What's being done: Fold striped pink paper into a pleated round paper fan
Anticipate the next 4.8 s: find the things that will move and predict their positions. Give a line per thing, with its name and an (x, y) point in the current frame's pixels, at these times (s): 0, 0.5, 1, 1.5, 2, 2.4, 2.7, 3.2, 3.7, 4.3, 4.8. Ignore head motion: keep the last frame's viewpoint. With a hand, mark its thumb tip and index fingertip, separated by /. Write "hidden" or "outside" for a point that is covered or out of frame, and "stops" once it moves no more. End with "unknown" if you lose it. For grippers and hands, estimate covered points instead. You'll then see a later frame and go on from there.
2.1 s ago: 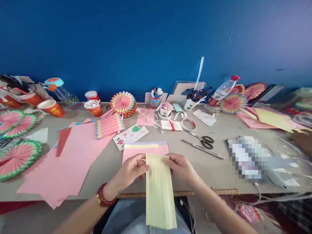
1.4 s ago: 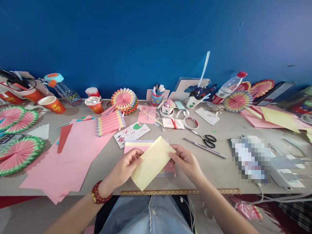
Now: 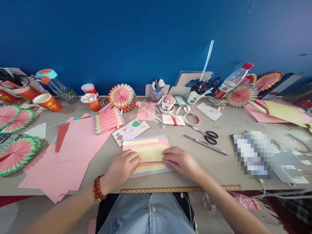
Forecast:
left hand: (139, 163)/(141, 164) (135, 159)/(132, 162) (135, 158)/(132, 161) (133, 158)/(132, 161) (133, 158)/(130, 162) (133, 158)/(130, 160) (131, 159)/(131, 157) (130, 159)/(132, 159) (130, 158)/(132, 160) (129, 159)/(134, 156) (129, 160)/(138, 155)
right hand: (167, 160)/(163, 162) (164, 155)/(164, 157) stops

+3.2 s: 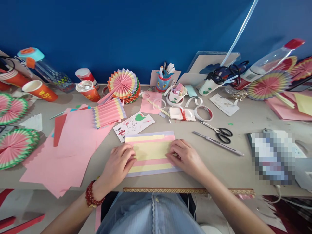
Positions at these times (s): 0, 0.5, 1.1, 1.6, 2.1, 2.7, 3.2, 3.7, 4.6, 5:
left hand: (133, 157)/(135, 157) (133, 157)/(135, 158) (132, 157)/(138, 154) (132, 158)/(142, 153) (132, 160)/(151, 159) (149, 168)/(158, 159) (139, 181)/(147, 160) (132, 162)/(135, 158) (139, 158)/(138, 161) (139, 157)/(136, 160)
right hand: (169, 153)/(173, 156) (169, 153)/(173, 157) (169, 153)/(173, 157) (169, 153)/(173, 156) (175, 154)/(172, 155) (176, 154)/(172, 152) (177, 155)/(172, 155) (177, 154)/(171, 154) (150, 159)/(153, 158) (150, 157)/(155, 158)

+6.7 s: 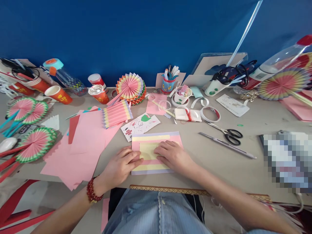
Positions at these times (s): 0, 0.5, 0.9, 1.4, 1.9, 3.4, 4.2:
pale yellow paper sheet: (152, 151) (152, 151) (158, 152) (160, 152) (158, 152) (169, 153) (171, 146)
silver craft knife: (228, 146) (228, 146) (228, 146) (228, 146) (228, 146) (196, 152) (200, 154)
left hand: (133, 163)/(144, 161) (133, 163)/(144, 162) (131, 163)/(143, 163) (129, 163)/(144, 162) (129, 164)/(142, 162) (166, 159)/(165, 154) (167, 153)/(174, 149)
right hand: (158, 155)/(156, 155) (160, 161)/(149, 159) (177, 162)/(167, 159) (199, 162)/(184, 160) (186, 164)/(174, 159) (211, 157)/(197, 150) (212, 158)/(197, 151)

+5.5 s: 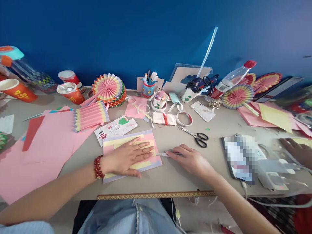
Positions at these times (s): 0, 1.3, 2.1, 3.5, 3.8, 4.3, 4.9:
silver craft knife: (172, 154) (166, 154) (164, 157) (159, 159) (156, 159) (155, 160) (153, 159)
left hand: (142, 179)/(156, 155) (142, 181)/(155, 153) (142, 182)/(155, 153) (142, 182)/(154, 152) (134, 162)/(148, 147) unknown
right hand: (179, 155)/(168, 153) (176, 154)/(164, 153) (172, 157)/(161, 155) (164, 161)/(156, 157) (163, 161)/(155, 157) (163, 161)/(154, 158) (162, 162)/(152, 158)

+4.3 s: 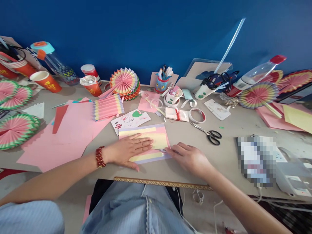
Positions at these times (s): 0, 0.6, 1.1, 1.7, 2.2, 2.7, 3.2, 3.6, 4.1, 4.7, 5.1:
silver craft knife: (167, 151) (166, 150) (162, 152) (159, 151) (155, 151) (154, 151) (154, 152) (152, 152) (147, 152) (144, 152) (144, 153)
right hand: (175, 153)/(166, 149) (174, 153)/(164, 149) (169, 154)/(161, 150) (166, 154)/(159, 150) (162, 155)/(155, 151) (162, 155)/(154, 150) (160, 155)/(153, 151) (157, 156)/(151, 152) (154, 156)/(148, 152) (149, 157)/(144, 152) (148, 157)/(143, 153)

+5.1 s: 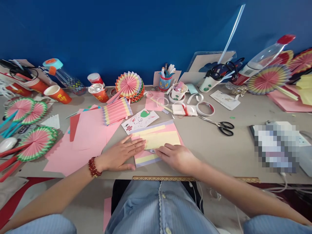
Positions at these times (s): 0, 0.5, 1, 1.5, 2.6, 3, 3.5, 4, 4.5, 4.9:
pale yellow paper sheet: (159, 140) (157, 140) (157, 142) (158, 143) (156, 103) stops
silver craft knife: (156, 151) (164, 148) (208, 134) (206, 137) stops
narrow yellow paper strip: hidden hidden hidden (159, 148) (150, 145) (158, 144) (169, 139) (172, 140) (170, 135) (168, 133)
left hand: (136, 171)/(147, 146) (135, 165)/(145, 145) (144, 151)/(145, 144) (147, 146)/(146, 149) (145, 144)/(149, 141) (150, 141)/(151, 143) (158, 138)/(160, 141) (153, 152)/(160, 150) (162, 142)/(166, 140) (161, 141)/(164, 138)
right hand: (162, 155)/(157, 152) (177, 152)/(165, 147) (191, 143)/(185, 138) (176, 143)/(173, 142) (159, 145)/(159, 145) (168, 144)/(166, 146) (174, 140)/(170, 139) (180, 138)/(181, 141) (175, 132)/(179, 136) (173, 131)/(178, 135)

